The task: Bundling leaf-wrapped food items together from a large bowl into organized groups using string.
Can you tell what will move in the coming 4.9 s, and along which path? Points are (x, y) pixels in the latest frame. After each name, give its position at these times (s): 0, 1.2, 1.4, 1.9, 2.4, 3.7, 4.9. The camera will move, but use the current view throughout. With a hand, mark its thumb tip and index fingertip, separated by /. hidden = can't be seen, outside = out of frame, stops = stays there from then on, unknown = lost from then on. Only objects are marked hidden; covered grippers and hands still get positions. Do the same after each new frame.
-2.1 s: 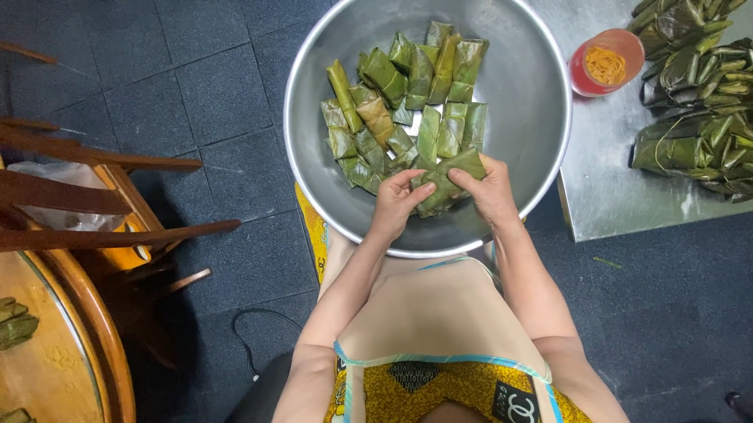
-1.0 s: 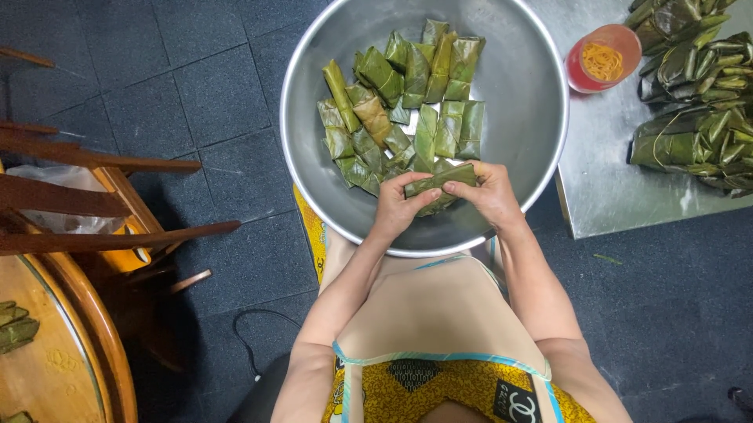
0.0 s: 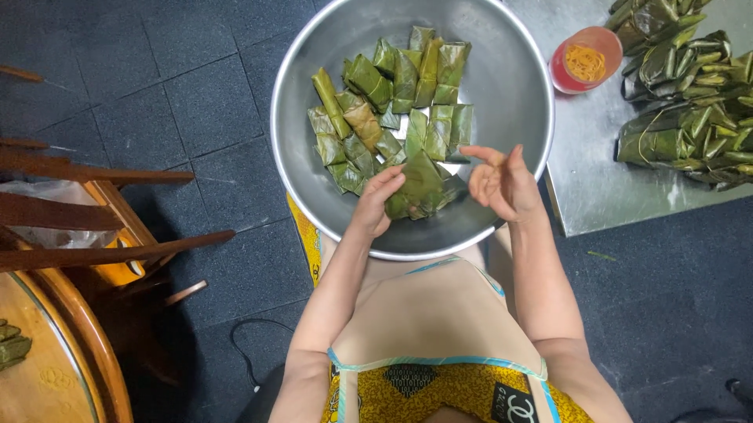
green leaf-wrapped packet: (414, 186) (385, 233) (425, 200) (447, 192) (422, 156) (438, 177) (426, 199)
tied bundle of leaf-wrapped packets: (438, 200) (438, 200) (438, 200) (438, 200) (438, 200) (399, 199) (405, 213)
left hand: (403, 178)/(411, 171) (389, 224)/(389, 212) (407, 194)/(413, 185) (443, 209)/(435, 177) (411, 171)/(401, 153) (390, 198)/(381, 197) (398, 199)/(402, 201)
right hand: (518, 144)/(462, 148) (490, 198)/(494, 207) (489, 184)/(468, 157) (446, 194)/(462, 151) (446, 173)/(456, 140) (446, 189)/(454, 159) (434, 194)/(428, 183)

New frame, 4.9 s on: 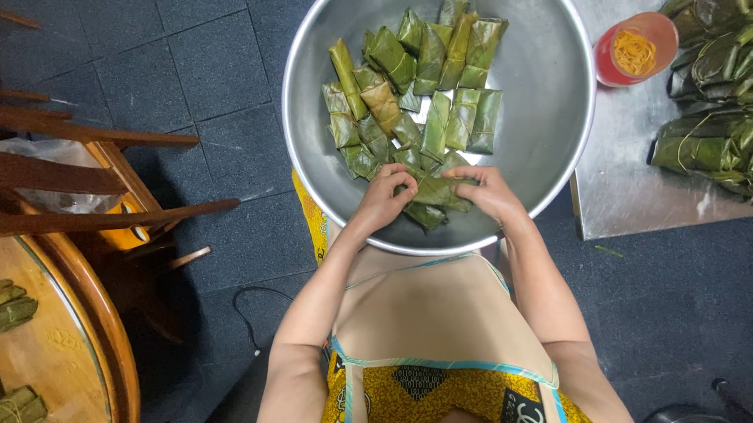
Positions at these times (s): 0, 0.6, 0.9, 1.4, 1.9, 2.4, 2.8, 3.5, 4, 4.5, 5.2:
green leaf-wrapped packet: (442, 192) (441, 192) (433, 195) (430, 197) (425, 187) hidden hidden hidden hidden hidden hidden
tied bundle of leaf-wrapped packets: (421, 210) (429, 210) (429, 203) (427, 203) (424, 193) (419, 194) (419, 191) (428, 192) (420, 197) (420, 197) (429, 201)
light green leaf-wrapped packet: (437, 125) (437, 125) (437, 125) (437, 125) (437, 125) (437, 125) (437, 125) (439, 113) (429, 160) (441, 167) (462, 184)
left hand: (412, 189)/(416, 191) (425, 195)/(428, 196) (421, 191)/(423, 191) (424, 195)/(426, 194) (411, 191)/(419, 188) (408, 182)/(407, 160) (412, 186)/(403, 159) (432, 176)/(419, 177) (429, 155)/(424, 138) (434, 166)/(429, 152) (423, 178)/(417, 181)
right hand: (452, 187)/(446, 174) (447, 193)/(444, 174) (436, 201)/(432, 183) (437, 209)/(429, 197) (424, 196)/(438, 162) (421, 215)/(439, 174) (417, 219)/(432, 170) (423, 137)/(443, 113) (435, 179)/(429, 149) (448, 186)/(446, 172) (497, 196)/(477, 180)

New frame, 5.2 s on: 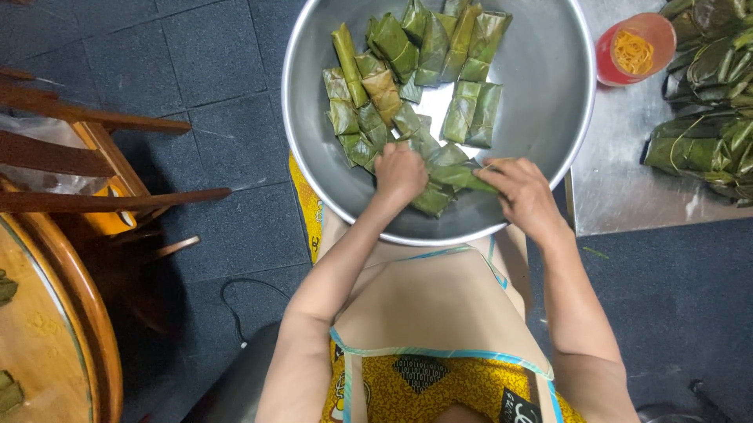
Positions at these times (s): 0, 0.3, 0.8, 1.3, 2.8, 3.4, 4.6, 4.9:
tied bundle of leaf-wrapped packets: (427, 195) (419, 201) (422, 202) (419, 196) (427, 190) (424, 186) (446, 181) (404, 184)
light green leaf-wrapped packet: (462, 177) (441, 188) (442, 180) (429, 182) (430, 177) hidden hidden hidden
left hand: (422, 171)/(416, 174) (415, 178)/(412, 181) (416, 191)/(417, 188) (416, 185)/(417, 184) (411, 162)/(409, 157) (394, 162)/(402, 156) (410, 186)/(414, 142) (362, 151)/(406, 141)
right hand: (497, 190)/(478, 174) (470, 206)/(455, 195) (476, 199)/(460, 178) (439, 200)/(429, 192) (470, 153)/(459, 153) (476, 149)/(463, 123) (426, 212)/(452, 163) (395, 221)/(444, 149)

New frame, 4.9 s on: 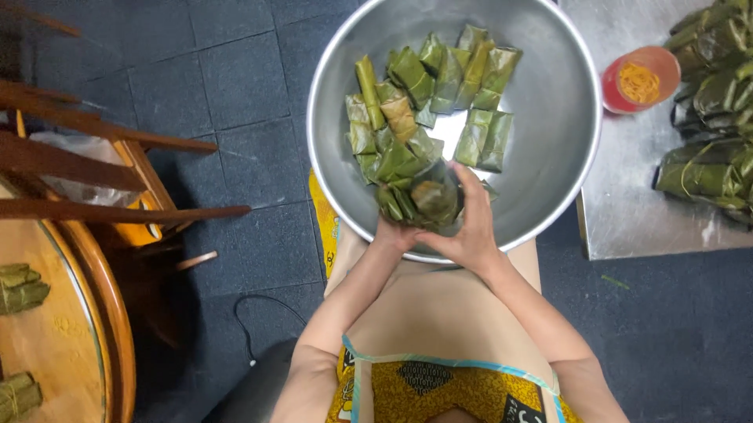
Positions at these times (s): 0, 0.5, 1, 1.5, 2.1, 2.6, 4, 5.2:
tied bundle of leaf-wrapped packets: (419, 197) (418, 194) (422, 202) (429, 207) (434, 204) (437, 206) (441, 182) (379, 196)
left hand: (380, 167)/(421, 159) (376, 167)/(414, 158) (384, 170)/(420, 163) (399, 171)/(433, 165) (407, 173)/(437, 170) (408, 177)/(440, 178) (406, 151)/(444, 157) (353, 176)/(379, 163)
right hand: (410, 231)/(456, 163) (449, 213)/(444, 204) (450, 229)/(453, 216) (451, 198)/(455, 178) (462, 214)/(465, 195) (448, 240)/(449, 222) (437, 221)/(450, 171) (660, 186)/(669, 191)

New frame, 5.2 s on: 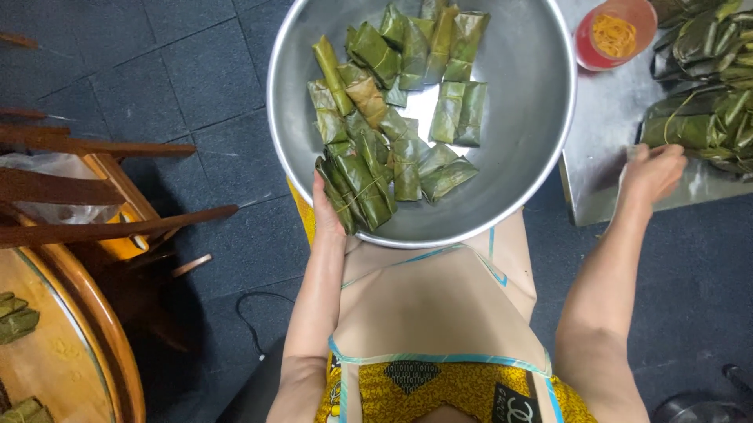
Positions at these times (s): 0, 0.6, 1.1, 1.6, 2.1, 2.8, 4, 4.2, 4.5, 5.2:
tied bundle of leaf-wrapped packets: (355, 188) (378, 183) (346, 176) (421, 182) (430, 177) (403, 176) (403, 176) (403, 176) (403, 176) (414, 185)
dark green leaf-wrapped packet: (406, 169) (402, 166) (400, 163) (482, 144) (484, 175) (487, 180) (470, 188) (468, 190) (464, 192) (522, 141)
left hand: (324, 170)/(353, 153) (367, 164)/(387, 158) (314, 161)/(334, 147) (422, 170)/(399, 161) (427, 187)/(420, 180) (449, 175)/(449, 159) (452, 179)/(454, 179) (452, 184)/(453, 183) (446, 186)/(447, 185) (405, 180)/(410, 172)
right hand: (645, 148)/(654, 153) (421, 175)/(415, 162) (399, 183)/(416, 167) (479, 158)/(485, 132) (495, 178)/(488, 154) (508, 176)/(485, 169) (454, 182)/(455, 179) (451, 184)/(453, 185) (446, 185)/(450, 186) (579, 134)/(523, 89)

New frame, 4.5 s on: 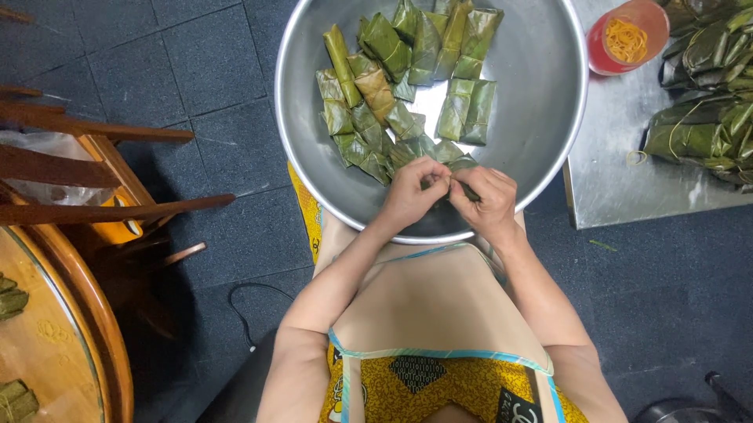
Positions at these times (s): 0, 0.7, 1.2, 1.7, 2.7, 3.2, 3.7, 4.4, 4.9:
tied bundle of leaf-wrapped packets: (412, 154) (419, 175) (430, 176) (421, 177) (421, 180) (425, 184) (428, 185) (431, 174) (435, 165)
dark green leaf-wrapped packet: (466, 186) (530, 134) (467, 174) (453, 184) (455, 178) (436, 183) (438, 178) (433, 169) (440, 157)
left hand: (448, 180)/(449, 179) (407, 173)/(413, 165) (434, 178)/(427, 169) (428, 166)/(424, 169) (419, 163)/(422, 167) (418, 160)/(421, 162) (427, 166)/(431, 164) (426, 164)/(435, 141) (428, 164)/(427, 151)
right hand: (448, 178)/(452, 180) (587, 129)/(532, 81) (464, 195)/(473, 152) (460, 204)/(459, 176) (460, 198)/(467, 170) (446, 211)/(434, 204) (441, 198)/(431, 188) (437, 178)/(429, 150) (440, 174)/(438, 163)

